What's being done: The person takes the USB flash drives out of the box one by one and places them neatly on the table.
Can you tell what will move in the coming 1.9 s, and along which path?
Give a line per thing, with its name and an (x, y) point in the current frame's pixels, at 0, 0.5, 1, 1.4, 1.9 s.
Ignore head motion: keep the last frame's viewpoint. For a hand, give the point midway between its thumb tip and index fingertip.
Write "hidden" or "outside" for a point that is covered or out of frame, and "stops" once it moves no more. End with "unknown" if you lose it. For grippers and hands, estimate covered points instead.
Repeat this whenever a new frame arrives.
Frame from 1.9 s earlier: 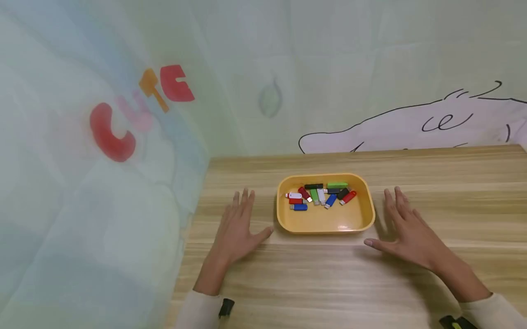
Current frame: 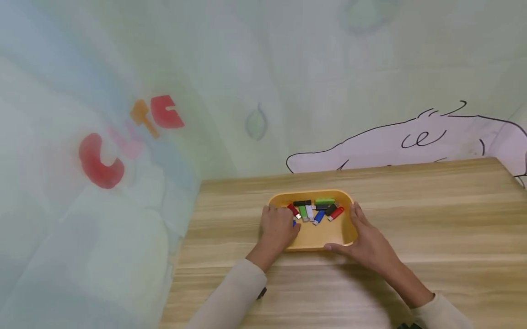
blue USB flash drive: (294, 223) (293, 223) (286, 221) stops

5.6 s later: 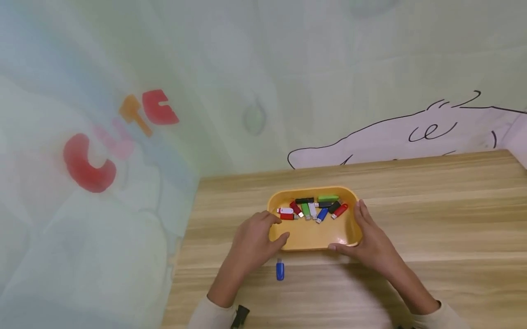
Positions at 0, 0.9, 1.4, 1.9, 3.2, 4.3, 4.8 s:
left hand: (274, 229) (282, 218) (285, 216) (286, 215) (284, 217) (286, 214) (285, 221)

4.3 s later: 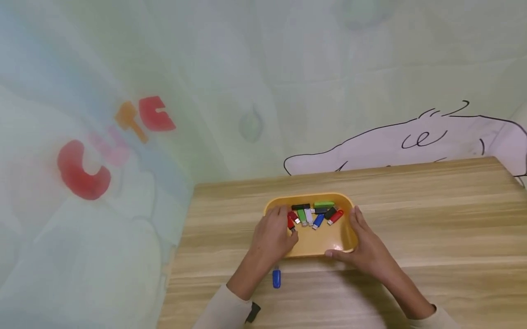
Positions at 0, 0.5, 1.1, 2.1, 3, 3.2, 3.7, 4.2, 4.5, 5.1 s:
red USB flash drive: (291, 224) (289, 228) (288, 238) (291, 259) (293, 276) (294, 278) (291, 280) stops
left hand: (282, 220) (282, 227) (283, 237) (284, 257) (287, 275) (287, 277) (285, 279) (284, 282) stops

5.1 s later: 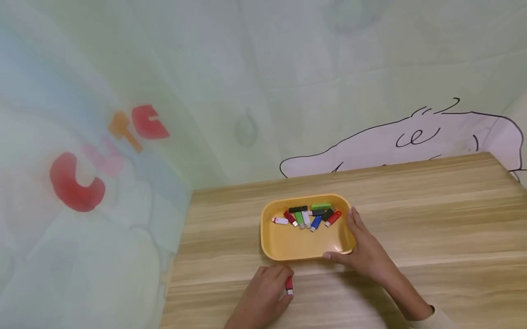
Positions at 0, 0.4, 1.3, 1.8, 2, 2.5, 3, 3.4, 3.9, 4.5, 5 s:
left hand: (283, 286) (283, 286) (284, 278) (287, 271) (284, 264) (279, 247) (273, 230) (273, 226) (272, 220) (276, 222) (276, 230)

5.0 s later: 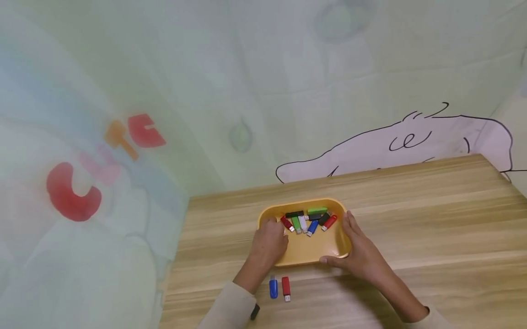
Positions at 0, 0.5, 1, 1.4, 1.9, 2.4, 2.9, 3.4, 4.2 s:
white USB flash drive with red trim: hidden (286, 234) (286, 235) (287, 235) (288, 235) (290, 236) (291, 239) (292, 244) (297, 256)
left hand: (273, 234) (275, 234) (276, 235) (277, 234) (276, 230) (279, 230) (282, 233) (284, 237) (289, 251)

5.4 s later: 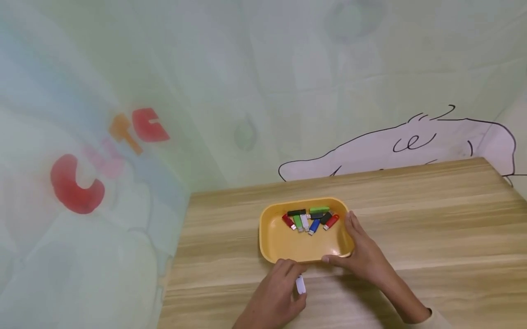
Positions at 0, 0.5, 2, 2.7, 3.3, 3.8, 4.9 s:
left hand: (296, 280) (295, 284) (294, 290) (296, 284) (298, 268) (289, 247) (280, 220)

